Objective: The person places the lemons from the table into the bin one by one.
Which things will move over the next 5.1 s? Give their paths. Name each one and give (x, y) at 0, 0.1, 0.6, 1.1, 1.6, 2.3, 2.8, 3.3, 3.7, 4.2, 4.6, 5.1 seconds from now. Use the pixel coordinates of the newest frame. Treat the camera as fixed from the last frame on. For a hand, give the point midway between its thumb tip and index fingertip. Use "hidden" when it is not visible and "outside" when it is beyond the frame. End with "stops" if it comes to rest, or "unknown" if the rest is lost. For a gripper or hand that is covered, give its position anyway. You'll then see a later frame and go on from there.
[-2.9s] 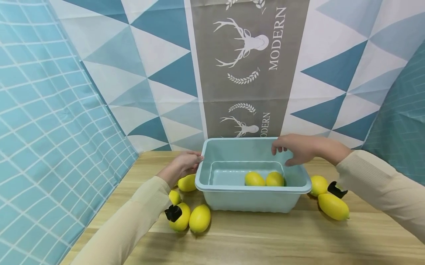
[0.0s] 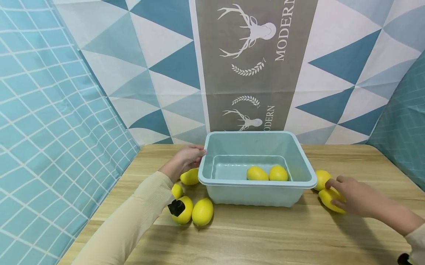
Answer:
yellow lemon: (333, 200) (333, 201) (335, 207) (337, 209) (340, 207) (335, 198) (333, 194) (333, 188) (331, 183) (330, 176) (329, 171) (330, 165)
right hand: (328, 200) (327, 202) (326, 212) (329, 218) (331, 215) (327, 205) (326, 201) (325, 196) (324, 189) (323, 183) (324, 177) (325, 173)

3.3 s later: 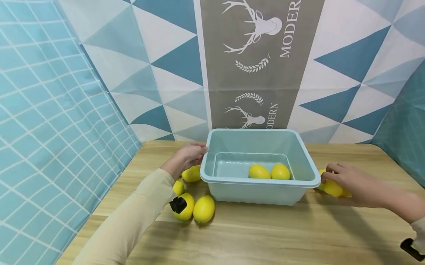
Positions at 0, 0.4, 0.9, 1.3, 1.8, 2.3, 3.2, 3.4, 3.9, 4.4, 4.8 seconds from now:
yellow lemon: (337, 188) (335, 182) (335, 175) (335, 170) (335, 165) (336, 160) (334, 151) (330, 148) (317, 145) (303, 142) (294, 141)
right hand: (328, 196) (327, 189) (327, 182) (328, 176) (329, 172) (331, 168) (327, 159) (323, 157) (309, 152) (296, 148) (287, 147)

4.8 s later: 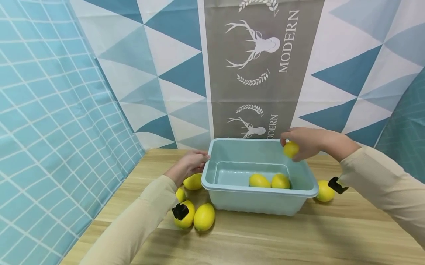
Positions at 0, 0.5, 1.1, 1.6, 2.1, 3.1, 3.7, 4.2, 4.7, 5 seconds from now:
yellow lemon: (292, 149) (283, 150) (258, 171) hidden hidden hidden hidden hidden hidden hidden
right hand: (285, 155) (277, 155) (265, 157) (277, 156) (302, 154) (321, 181) (322, 193) (316, 194) (312, 193) (311, 192)

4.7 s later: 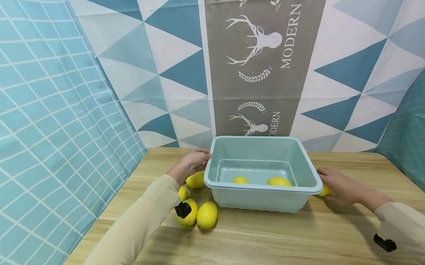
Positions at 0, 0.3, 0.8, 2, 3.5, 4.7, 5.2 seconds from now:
yellow lemon: (325, 188) (325, 188) (329, 181) (333, 170) (329, 154) (307, 144) (292, 140)
right hand: (315, 190) (315, 190) (322, 185) (327, 175) (323, 160) (303, 151) (287, 145)

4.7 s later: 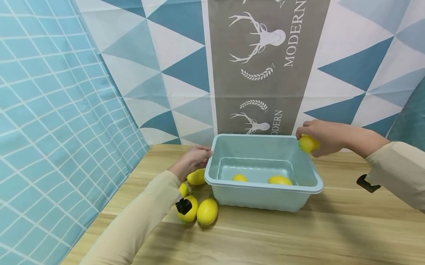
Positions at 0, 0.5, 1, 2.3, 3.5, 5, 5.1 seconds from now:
yellow lemon: (309, 144) (293, 139) (283, 143) (272, 173) stops
left hand: (209, 153) (209, 153) (210, 153) (210, 153) (210, 152) (195, 174) (195, 178)
right hand: (304, 150) (288, 144) (279, 147) (300, 151) (305, 156) stops

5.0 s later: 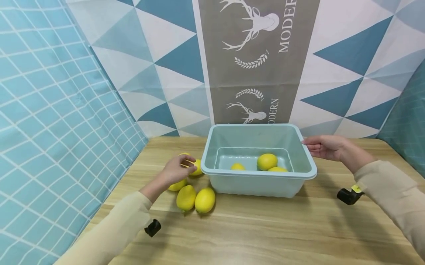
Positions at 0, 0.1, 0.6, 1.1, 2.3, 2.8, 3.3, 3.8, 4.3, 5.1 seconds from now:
yellow lemon: (205, 200) (205, 200) (205, 200) (207, 199) (217, 208) (217, 212) (222, 209) (223, 210) (227, 202) (231, 184)
left hand: (191, 166) (191, 170) (200, 191) (206, 197) (216, 210) (217, 216) (222, 212) (222, 214) (221, 207) (229, 188)

